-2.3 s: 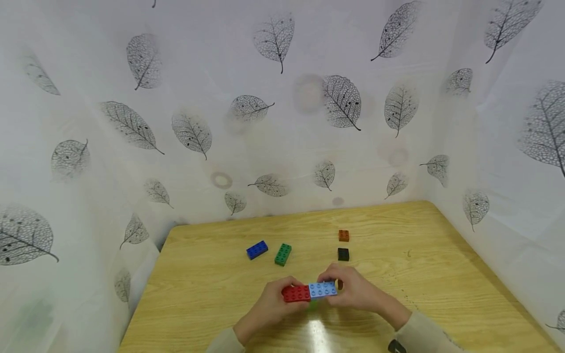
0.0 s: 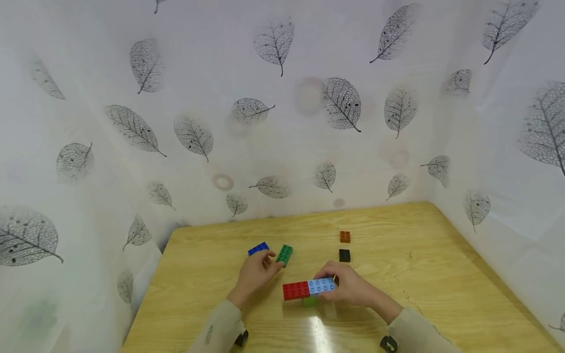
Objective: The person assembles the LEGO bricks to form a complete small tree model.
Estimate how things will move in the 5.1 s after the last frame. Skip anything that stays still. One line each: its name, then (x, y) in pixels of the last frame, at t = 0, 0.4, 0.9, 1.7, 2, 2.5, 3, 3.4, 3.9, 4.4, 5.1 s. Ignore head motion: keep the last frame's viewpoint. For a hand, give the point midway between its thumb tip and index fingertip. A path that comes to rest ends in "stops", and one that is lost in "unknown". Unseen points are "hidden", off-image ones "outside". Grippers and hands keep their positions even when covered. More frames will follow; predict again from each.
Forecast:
dark green LEGO brick: (284, 255) (284, 255) (284, 255) (283, 257) (286, 261) (293, 270) (300, 282) stops
left hand: (279, 261) (283, 261) (281, 263) (277, 264) (280, 268) (285, 277) (291, 287) (293, 290) stops

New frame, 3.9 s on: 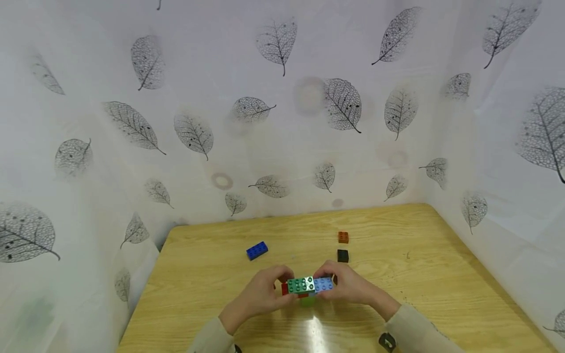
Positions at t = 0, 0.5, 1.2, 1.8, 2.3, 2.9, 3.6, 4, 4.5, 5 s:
right hand: (316, 289) (312, 289) (305, 287) (305, 288) (305, 287) (310, 276) (336, 254) (339, 254) stops

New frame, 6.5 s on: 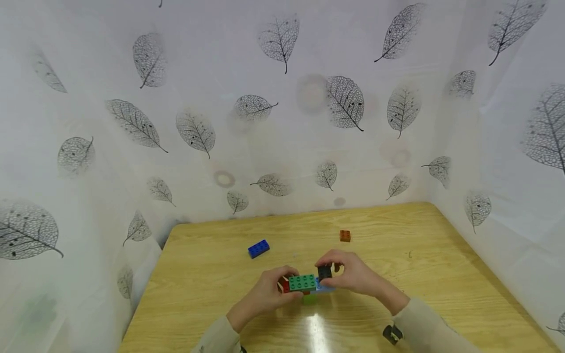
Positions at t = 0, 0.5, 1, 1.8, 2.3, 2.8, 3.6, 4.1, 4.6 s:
left hand: (302, 287) (302, 287) (302, 288) (302, 288) (302, 287) (302, 288) (287, 267) (262, 251) (255, 249)

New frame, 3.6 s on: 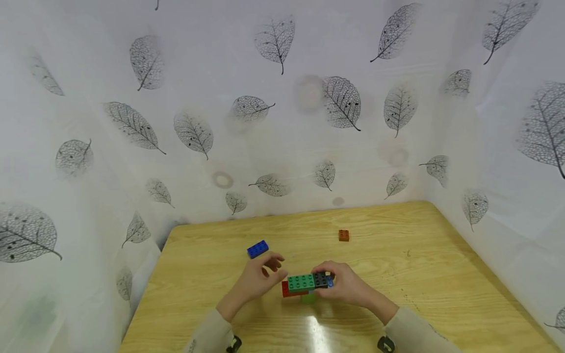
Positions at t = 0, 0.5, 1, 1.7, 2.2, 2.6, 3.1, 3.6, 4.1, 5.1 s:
dark blue LEGO brick: (258, 249) (258, 249) (257, 249) (258, 249) (265, 253) (277, 255) (287, 262) (299, 272) (307, 279) (307, 278)
left hand: (285, 267) (261, 252) (254, 249) (252, 253) (258, 258) (270, 260) (280, 267) (292, 277) (299, 283) (301, 283)

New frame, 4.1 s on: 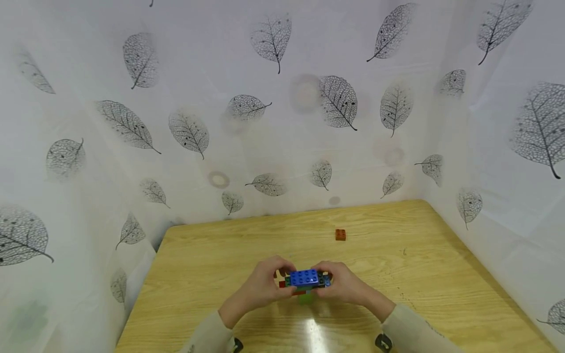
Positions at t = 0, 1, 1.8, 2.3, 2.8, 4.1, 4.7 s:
right hand: (309, 285) (310, 279) (310, 281) (311, 281) (316, 265) (341, 234) (335, 239)

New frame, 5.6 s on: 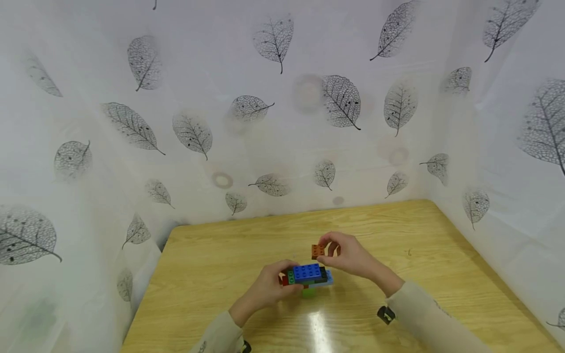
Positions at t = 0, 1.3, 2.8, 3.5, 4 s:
light blue LEGO brick: (326, 280) (316, 284) (321, 274) (314, 261) (311, 259)
red LEGO brick: (285, 280) (285, 280) (297, 277) (291, 263) (288, 260)
lime green LEGO trunk: (308, 292) (308, 292) (308, 290) (304, 279) (303, 276)
dark green LEGO brick: (291, 277) (290, 277) (302, 268) (296, 256) (294, 254)
small black LEGO brick: (323, 275) (322, 270) (320, 265) (314, 254) (311, 252)
dark blue LEGO brick: (306, 273) (302, 273) (306, 261) (301, 248) (300, 246)
small orange LEGO brick: (318, 252) (306, 267) (306, 252) (300, 240) (297, 240)
left hand: (302, 279) (302, 278) (303, 268) (295, 256) (293, 255)
right hand: (317, 255) (306, 270) (318, 268) (310, 255) (308, 254)

